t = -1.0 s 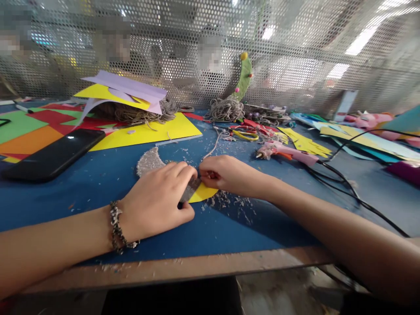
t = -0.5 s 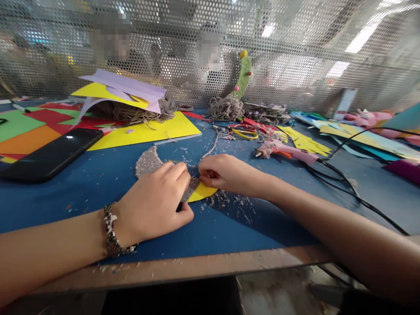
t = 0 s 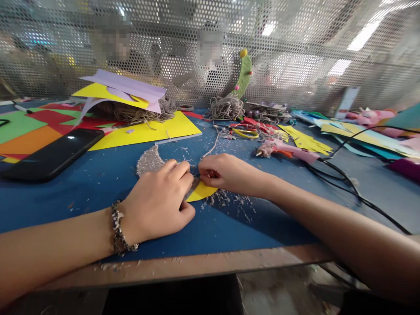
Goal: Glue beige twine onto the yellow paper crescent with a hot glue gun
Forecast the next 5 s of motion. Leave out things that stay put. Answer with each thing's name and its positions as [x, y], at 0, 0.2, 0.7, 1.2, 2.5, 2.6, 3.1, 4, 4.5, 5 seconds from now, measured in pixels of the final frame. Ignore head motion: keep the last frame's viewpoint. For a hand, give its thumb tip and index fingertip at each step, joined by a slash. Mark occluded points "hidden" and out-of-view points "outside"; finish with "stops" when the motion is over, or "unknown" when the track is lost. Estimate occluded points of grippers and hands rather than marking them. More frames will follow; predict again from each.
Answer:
left hand: [182, 196]/[184, 194] [181, 196]/[183, 195] [175, 198]/[182, 197] [162, 208]/[191, 199] [154, 208]/[188, 206] [153, 208]/[188, 205] [152, 208]/[187, 205] [158, 210]/[189, 206] [157, 218]/[183, 210] [153, 215]/[185, 205]
right hand: [208, 178]/[212, 180] [208, 179]/[212, 181] [208, 178]/[211, 180] [207, 177]/[212, 180] [199, 181]/[207, 177] [199, 184]/[206, 177] [199, 178]/[207, 177] stops

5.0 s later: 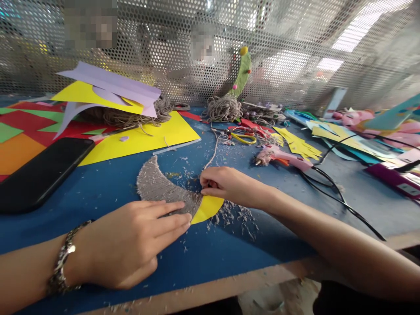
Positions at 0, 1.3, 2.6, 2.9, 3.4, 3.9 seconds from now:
left hand: [159, 244]/[191, 228] [190, 161]/[193, 163] [183, 148]/[190, 144] [188, 167]/[193, 158] [212, 143]/[212, 138] unknown
right hand: [203, 191]/[207, 191] [206, 179]/[195, 180] [205, 144]/[203, 139] [204, 144]/[203, 140] [217, 139]/[208, 137] [212, 140]/[211, 135]

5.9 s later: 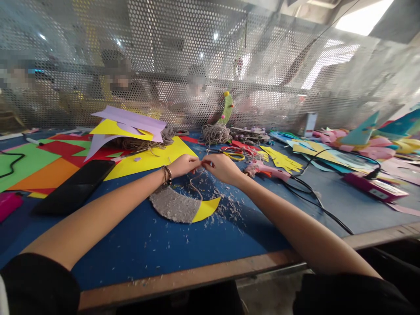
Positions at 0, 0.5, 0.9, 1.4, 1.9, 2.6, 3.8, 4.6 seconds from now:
left hand: [204, 164]/[204, 163] [205, 163]/[204, 160] [208, 164]/[207, 161] [195, 134]/[204, 140] [209, 171]/[210, 169] [193, 160]/[191, 161] [180, 137]/[180, 136] unknown
right hand: [204, 164]/[204, 169] [203, 163]/[204, 167] [204, 164]/[204, 167] [203, 162]/[201, 165] [207, 158]/[203, 164] [218, 149]/[214, 149] [204, 143]/[203, 139] [183, 146]/[183, 143]

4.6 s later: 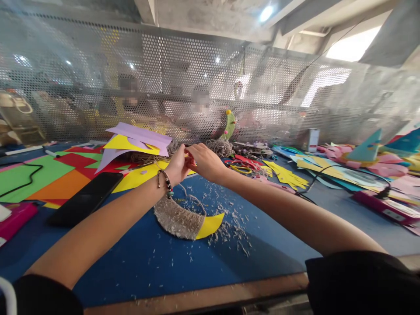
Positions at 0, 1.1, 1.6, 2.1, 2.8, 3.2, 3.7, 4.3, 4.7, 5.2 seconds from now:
tangled bundle of beige twine: [219, 148] [219, 148] [216, 149] [220, 147] [207, 160] [207, 165] [228, 139] [238, 130] [222, 122] [176, 142]
green crescent ornament with pom-poms: [230, 126] [230, 126] [230, 126] [230, 126] [223, 126] [223, 130] [228, 122] [234, 116] [229, 118] [221, 122]
right hand: [187, 162]/[187, 158] [246, 156]/[250, 160] [212, 153]/[211, 148] [215, 149]/[216, 146] [206, 153]/[203, 154] [205, 166]/[208, 155] [227, 144]/[228, 138] [249, 116]/[245, 113] [232, 108]/[226, 105] [199, 126]/[190, 123]

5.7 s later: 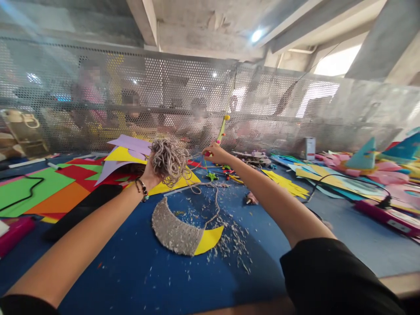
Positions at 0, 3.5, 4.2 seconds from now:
tangled bundle of beige twine: [169, 160] [209, 138] [200, 155]
left hand: [163, 148]/[170, 149] [185, 187]/[184, 196] [189, 186]/[192, 201]
right hand: [202, 157]/[201, 153] [211, 137]/[210, 134] [192, 171]/[191, 170]

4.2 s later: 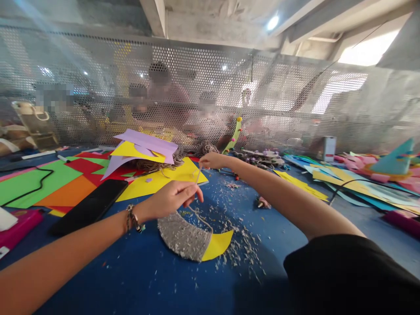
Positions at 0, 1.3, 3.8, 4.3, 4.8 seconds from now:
tangled bundle of beige twine: [209, 153] [209, 153] [220, 150] [226, 153] [220, 150]
left hand: [198, 188]/[201, 204] [192, 147]/[194, 147] unknown
right hand: [199, 170]/[198, 169] [190, 162]/[190, 161] [226, 149]/[227, 145] [229, 153]/[232, 150] [224, 150]/[227, 146]

